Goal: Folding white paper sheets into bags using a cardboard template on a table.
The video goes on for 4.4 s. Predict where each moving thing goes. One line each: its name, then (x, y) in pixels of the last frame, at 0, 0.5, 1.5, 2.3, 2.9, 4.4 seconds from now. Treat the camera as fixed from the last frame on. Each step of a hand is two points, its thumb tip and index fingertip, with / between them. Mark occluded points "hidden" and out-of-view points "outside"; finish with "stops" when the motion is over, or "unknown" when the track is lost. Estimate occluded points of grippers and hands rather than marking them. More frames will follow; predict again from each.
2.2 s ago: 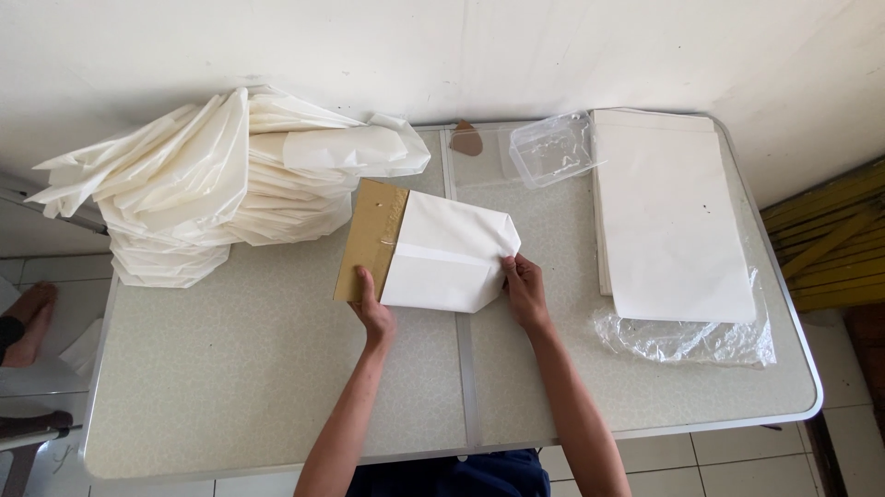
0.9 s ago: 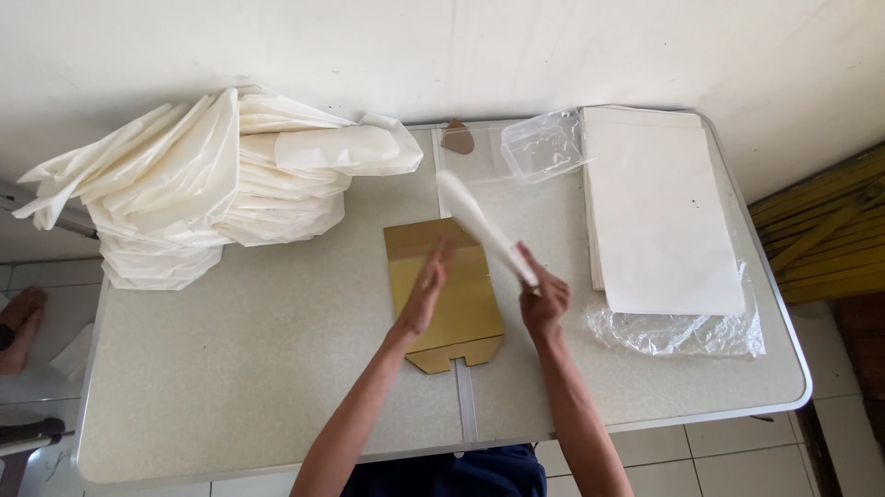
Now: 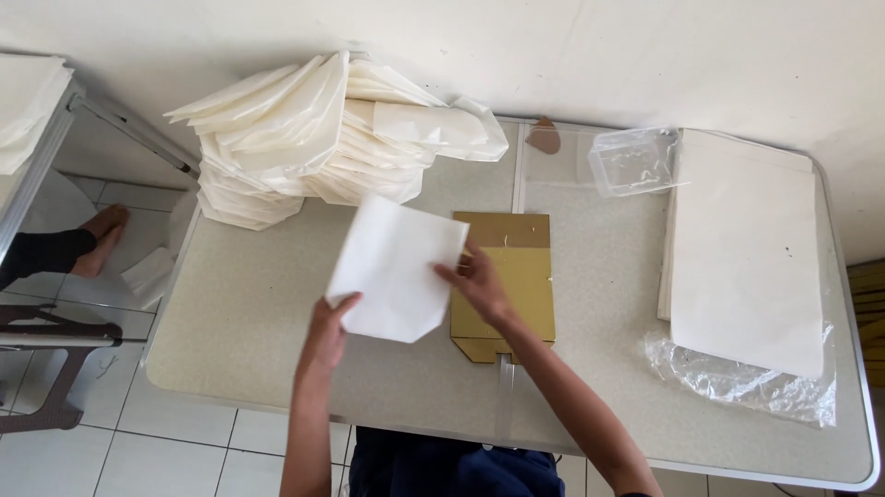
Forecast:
folded white paper bag: (397, 269) (269, 294) (247, 284) stops
white paper sheet: (747, 251) (747, 251) (747, 251) (747, 251) (747, 251) (706, 212)
clear plastic container: (633, 162) (633, 162) (633, 162) (638, 155) (647, 152) (674, 154)
left hand: (358, 297)/(355, 286) (231, 314)/(202, 309) (579, 202)/(602, 182) (563, 175)/(545, 147) (590, 149)/(597, 129) (513, 209)/(531, 212)
right hand: (429, 270)/(445, 233) (335, 287)/(335, 257) (578, 222)/(573, 203) (649, 175)/(648, 170) (651, 194)/(688, 163) (658, 256)/(647, 239)

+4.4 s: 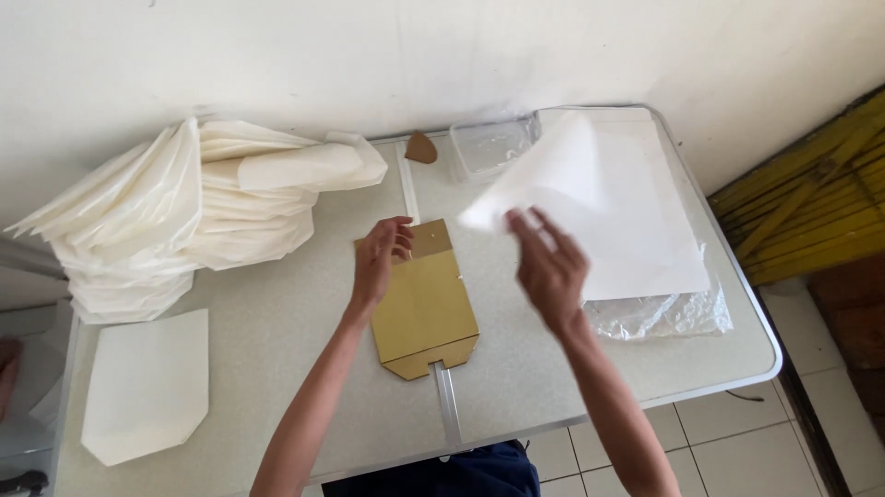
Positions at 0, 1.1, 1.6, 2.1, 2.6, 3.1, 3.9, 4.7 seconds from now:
gold cardboard template: (419, 298) (422, 316) (537, 265) (550, 176) (426, 245) (436, 267) (429, 261) (430, 261)
white paper sheet: (550, 179) (423, 235) (433, 238) (421, 275) (430, 288) stops
left hand: (390, 224)/(411, 221) (355, 273)/(354, 242) (351, 283)/(374, 270) (399, 300)/(395, 297) (372, 279)/(382, 268) (391, 286)/(385, 275) (392, 269)/(377, 249) (409, 278)/(381, 245)
right hand: (521, 229)/(506, 218) (450, 323)/(489, 266) (565, 282)/(619, 222) (596, 233)/(621, 194) (465, 259)/(474, 237) (483, 273)/(482, 268) (464, 253)/(474, 250) (464, 253)/(471, 237)

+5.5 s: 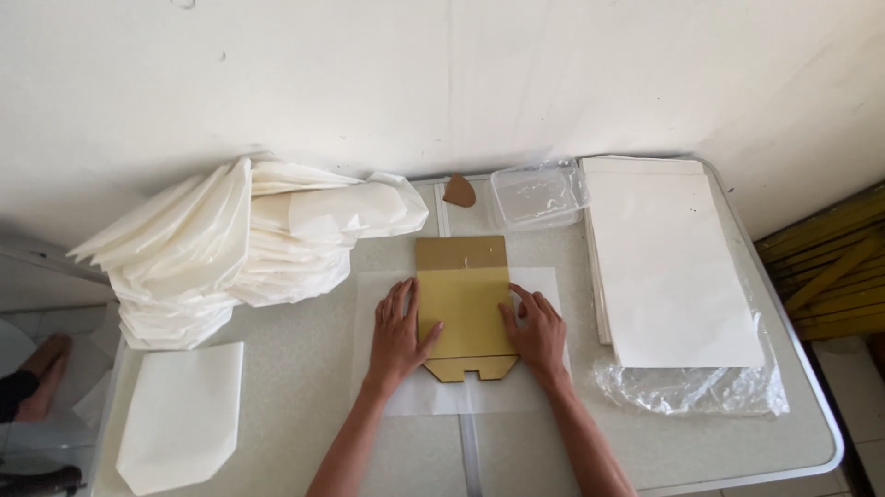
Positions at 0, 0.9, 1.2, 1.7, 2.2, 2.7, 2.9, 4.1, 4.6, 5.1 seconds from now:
gold cardboard template: (465, 306) (502, 302) (500, 302) (473, 305) (473, 307) (472, 306) (474, 307) (471, 302) stops
white paper sheet: (462, 341) (499, 338) (496, 338) (471, 340) (468, 342) (469, 341) (469, 343) (467, 339) (466, 339) (452, 341)
left hand: (442, 325)/(418, 282) (480, 328)/(454, 285) (479, 326)/(453, 281) (450, 330)/(427, 286) (447, 330)/(425, 286) (450, 333)/(426, 288) (454, 327)/(443, 285) (498, 329)/(492, 292) (496, 329)/(490, 292) (478, 322)/(488, 294)
right hand: (503, 304)/(512, 286) (539, 303)/(547, 285) (525, 311)/(545, 285) (498, 317)/(520, 288) (495, 319)/(519, 289) (497, 319)/(519, 291) (498, 318)/(519, 291) (511, 306)/(525, 284) (546, 305)/(557, 299) (495, 313)/(505, 273)

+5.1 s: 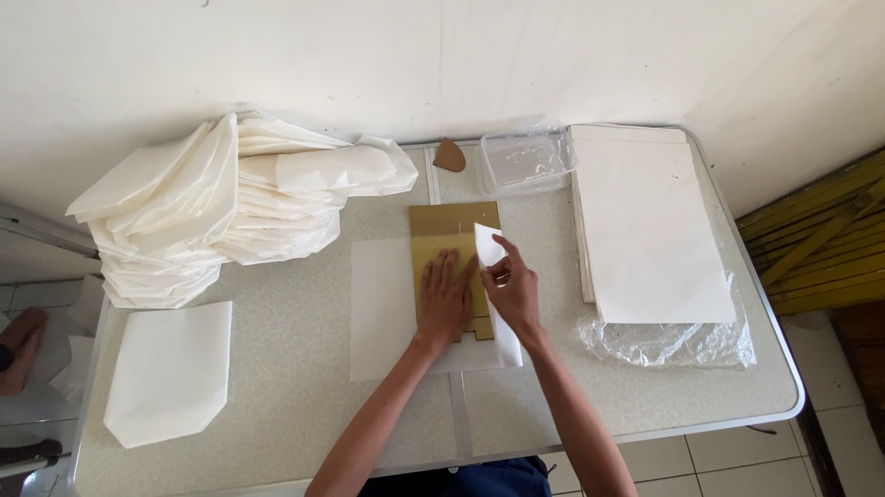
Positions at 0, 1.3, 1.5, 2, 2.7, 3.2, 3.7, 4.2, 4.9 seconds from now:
left hand: (467, 285)/(477, 259) (485, 252)/(494, 242) (487, 252)/(492, 244) (485, 251)/(493, 244) (492, 266)/(495, 242) (479, 260)/(496, 243) (429, 246)/(441, 219) (372, 301)/(362, 289) (386, 288)/(366, 268)
right hand: (484, 276)/(494, 238) (481, 274)/(490, 255) (492, 250)/(510, 230) (493, 283)/(513, 234) (503, 366)/(525, 287) (484, 287)/(478, 284) (491, 290)/(476, 261) stops

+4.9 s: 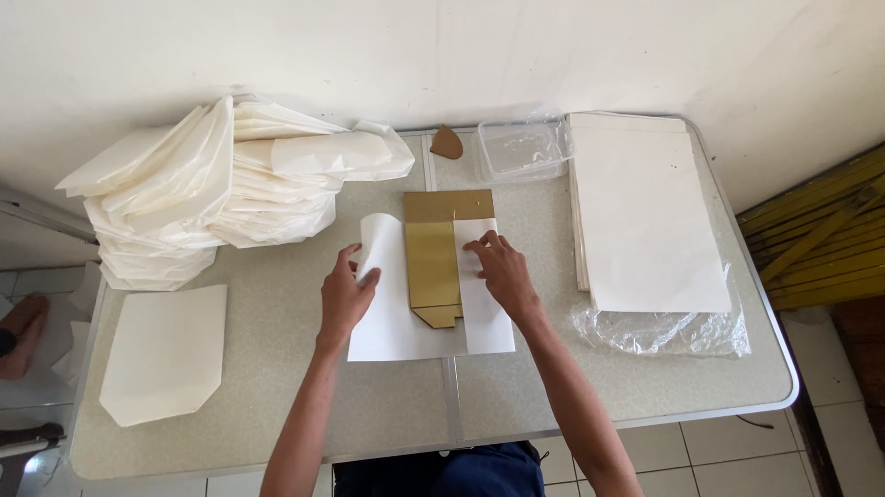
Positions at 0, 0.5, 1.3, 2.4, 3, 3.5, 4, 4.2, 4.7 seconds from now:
white paper sheet: (434, 291) (459, 284) stops
left hand: (378, 271)/(359, 251) (456, 272)/(447, 245) (453, 273)/(454, 243) (455, 320)/(456, 282) (453, 316)/(452, 289) (446, 303)/(448, 295) (463, 359)/(450, 307) (473, 358)/(451, 307) (471, 353)/(452, 307)
right hand: (483, 274)/(467, 251) (483, 273)/(466, 249) (482, 274)/(467, 242) (461, 281)/(459, 253) (472, 320)/(470, 287) (478, 341)/(476, 305) (484, 354)/(471, 308) stops

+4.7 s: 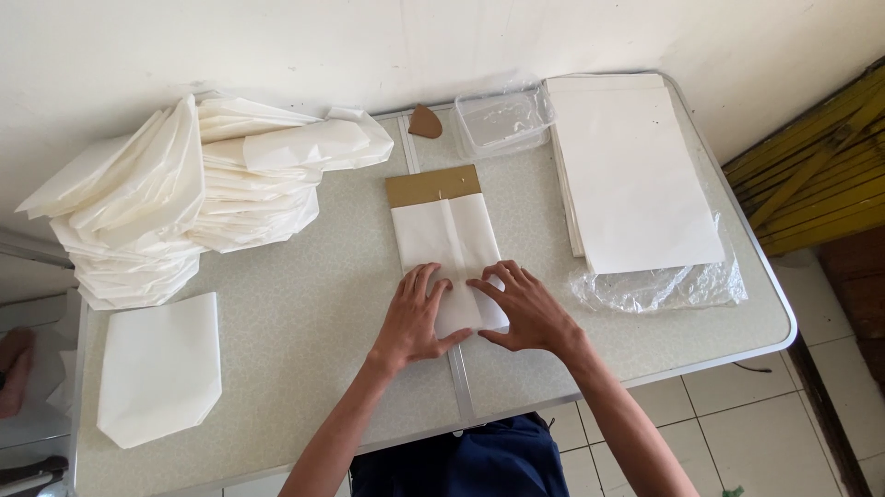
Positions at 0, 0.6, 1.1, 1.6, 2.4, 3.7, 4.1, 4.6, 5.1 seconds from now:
left hand: (474, 333)/(450, 289) (435, 286)/(445, 287) (431, 274)/(440, 283) (423, 279)/(437, 278) (434, 280)/(430, 279) (442, 268)/(429, 275) (444, 271)/(431, 255) (448, 276)/(446, 226) (450, 272)/(460, 251)
right hand: (483, 336)/(468, 286) (476, 330)/(467, 283) (471, 324)/(455, 281) (461, 289)/(457, 281) (479, 289)/(477, 240) (473, 257)/(476, 260) (470, 260)/(476, 257) (467, 259)/(470, 242) (478, 248)/(479, 230)

